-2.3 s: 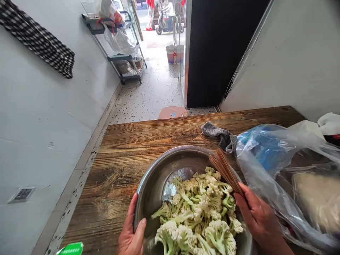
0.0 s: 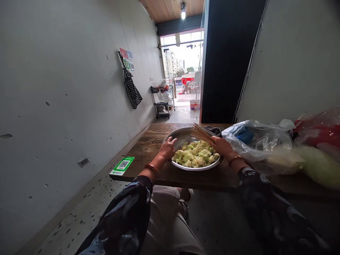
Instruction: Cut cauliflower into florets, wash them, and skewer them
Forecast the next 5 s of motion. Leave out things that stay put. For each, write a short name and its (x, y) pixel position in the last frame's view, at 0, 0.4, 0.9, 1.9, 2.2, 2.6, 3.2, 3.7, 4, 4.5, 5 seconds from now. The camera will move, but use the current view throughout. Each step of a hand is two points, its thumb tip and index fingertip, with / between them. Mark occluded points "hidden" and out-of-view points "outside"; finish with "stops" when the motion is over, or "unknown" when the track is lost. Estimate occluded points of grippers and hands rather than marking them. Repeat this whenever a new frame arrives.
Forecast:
bundle of bamboo skewers: (206, 137) (208, 135) (209, 131) (191, 129) (185, 128) (186, 128) (187, 128) (189, 129) (196, 127) (216, 131) (234, 147)
left hand: (173, 148)/(177, 139) (174, 148)/(177, 140) (179, 145)/(180, 140) (190, 135)/(192, 137) (188, 134)/(190, 138) (189, 134)/(189, 140) (190, 135)/(189, 140) (190, 135)/(190, 140) (186, 133)/(186, 137) (176, 132)/(176, 135) (180, 133)/(179, 137)
right hand: (207, 141)/(211, 144) (208, 139)/(212, 144) (211, 140)/(212, 145) (202, 142)/(204, 144) (199, 141)/(202, 147) (199, 141)/(202, 146) (199, 141)/(203, 146) (200, 142)/(203, 148) (206, 140)/(209, 146) (224, 142)/(227, 147) (239, 152)/(236, 148)

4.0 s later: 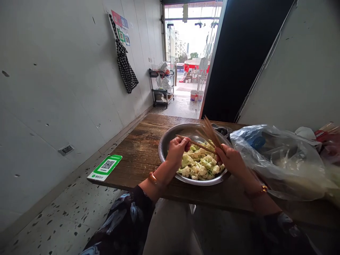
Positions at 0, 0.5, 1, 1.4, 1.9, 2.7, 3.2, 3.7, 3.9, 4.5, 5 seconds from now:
bundle of bamboo skewers: (215, 140) (241, 144) (249, 161) hidden hidden (241, 178) stops
single bamboo skewer: (195, 143) (192, 140) (194, 145) (200, 147) (201, 150) (207, 155) (204, 152) (202, 156) (216, 156) (218, 154) (221, 154)
single bamboo skewer: (198, 145) (196, 141) (198, 146) (203, 149) (204, 152) (245, 151) hidden hidden hidden hidden hidden
left hand: (191, 137)/(190, 142) (177, 134)/(177, 137) (183, 136)/(181, 141) (187, 137)/(185, 141) (190, 139)/(190, 143) (186, 137)/(186, 144) (190, 137)/(189, 144) (192, 138)/(193, 147) (188, 136)/(190, 142) (180, 158)/(188, 156) (183, 156)/(180, 154)
right hand: (216, 148)/(218, 156) (238, 152)/(239, 157) (248, 161)/(243, 155) (248, 152)/(243, 149) (208, 155)/(206, 156) (248, 156)/(246, 157) (247, 150)/(241, 148) (202, 158)/(200, 160) (211, 152)/(208, 149) (213, 150)/(211, 151) (213, 148)/(212, 149)

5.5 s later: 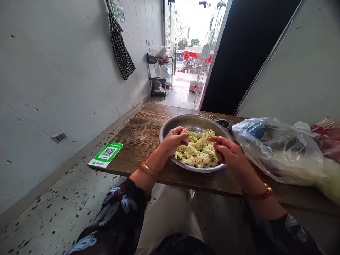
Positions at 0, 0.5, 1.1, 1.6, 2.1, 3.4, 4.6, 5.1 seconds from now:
single bamboo skewer: (220, 147) (214, 147) (212, 149) (208, 152) (209, 153) (208, 154) (206, 153) (206, 153)
cauliflower floret: (185, 132) (194, 140) (186, 137) (185, 134) (186, 133) (185, 134) (188, 137) (187, 139)
left hand: (194, 133)/(189, 133) (200, 141)/(196, 139) (192, 135)/(187, 135) (189, 132)/(184, 133) (189, 132)/(183, 133) (189, 132)/(183, 134) (191, 135)/(188, 137) (193, 136)/(188, 140)
right hand: (215, 144)/(209, 140) (201, 142)/(200, 144) (209, 149)/(203, 140) (203, 155)/(196, 144) (204, 155)/(197, 145) (203, 156)/(196, 146) stops

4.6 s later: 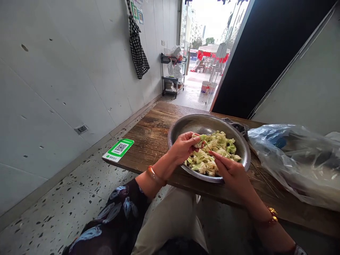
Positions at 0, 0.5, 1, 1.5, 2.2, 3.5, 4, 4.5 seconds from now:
single bamboo skewer: (218, 159) (218, 159) (219, 155) (217, 158) (220, 153) (222, 151) (218, 151) (216, 153)
cauliflower floret: (200, 140) (199, 142) (203, 143) (201, 146) (206, 148) (208, 148) (205, 148) (202, 151)
left hand: (204, 138)/(200, 140) (206, 140)/(200, 143) (209, 143)/(203, 145) (207, 140)/(201, 143) (213, 143)/(208, 145) (199, 133)/(198, 131) (197, 136)/(195, 132) (191, 132)/(189, 132)
right hand: (215, 162)/(209, 152) (215, 161)/(208, 152) (212, 155)/(206, 149) (209, 155)/(205, 157) (211, 151)/(205, 152) (215, 152)/(208, 153) (213, 151)/(207, 151) (210, 155)/(204, 154)

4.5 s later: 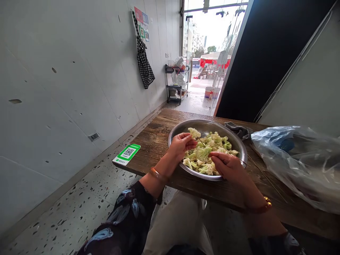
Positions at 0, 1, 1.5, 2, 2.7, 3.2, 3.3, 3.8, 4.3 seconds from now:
cauliflower floret: (194, 133) (196, 133) (198, 134) (198, 134) (198, 137) (199, 139) (198, 139) (203, 143) (207, 142)
left hand: (193, 135)/(191, 135) (194, 135)/(193, 134) (197, 138)/(196, 135) (197, 136)/(197, 138) (198, 140)/(196, 142) (199, 142)/(198, 144) (199, 142)/(197, 145) (203, 147)/(203, 150) (207, 142)/(207, 147)
right hand: (211, 157)/(206, 156) (209, 156)/(205, 156) (210, 157)/(206, 157) (212, 158)/(209, 156) (213, 159)/(212, 158) (214, 160)/(213, 161) (213, 161)/(213, 161) (210, 157)/(213, 162) (209, 155)/(208, 158)

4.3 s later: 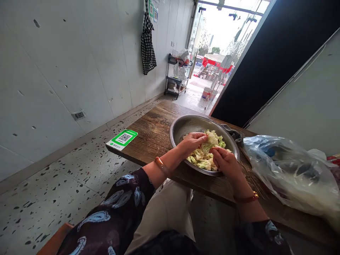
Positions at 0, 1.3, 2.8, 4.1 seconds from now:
single bamboo skewer: (216, 150) (222, 150) (231, 149) (227, 151)
cauliflower floret: (209, 146) (213, 142) (227, 140) (221, 142)
cauliflower floret: (211, 138) (221, 135) (232, 135) (224, 136)
left hand: (212, 137)/(209, 142) (226, 134)/(219, 138) (210, 130)/(207, 133) (211, 133)/(206, 124)
right hand: (211, 150)/(208, 153) (216, 147)/(209, 150) (230, 144)/(222, 147) (224, 148)/(219, 153)

